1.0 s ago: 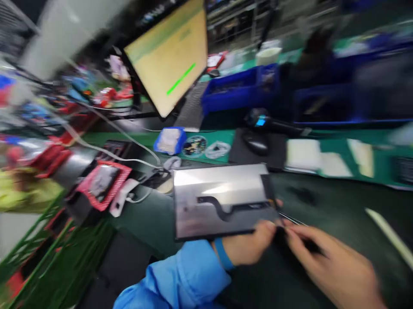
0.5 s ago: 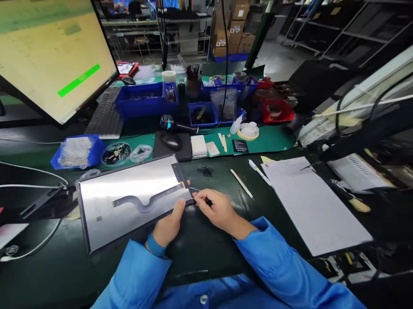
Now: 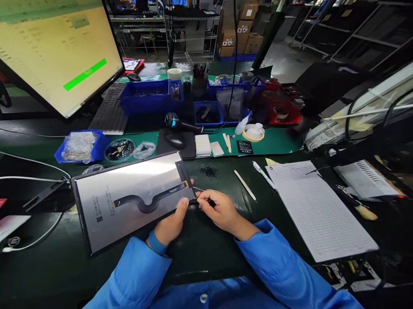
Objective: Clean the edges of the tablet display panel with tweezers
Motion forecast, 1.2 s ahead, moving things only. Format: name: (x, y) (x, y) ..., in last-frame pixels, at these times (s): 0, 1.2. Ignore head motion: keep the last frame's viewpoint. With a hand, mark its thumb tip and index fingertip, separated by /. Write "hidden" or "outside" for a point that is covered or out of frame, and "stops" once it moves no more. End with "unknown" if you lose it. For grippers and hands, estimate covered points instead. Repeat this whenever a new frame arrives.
left hand: (188, 197)/(192, 186) (187, 203)/(191, 195)

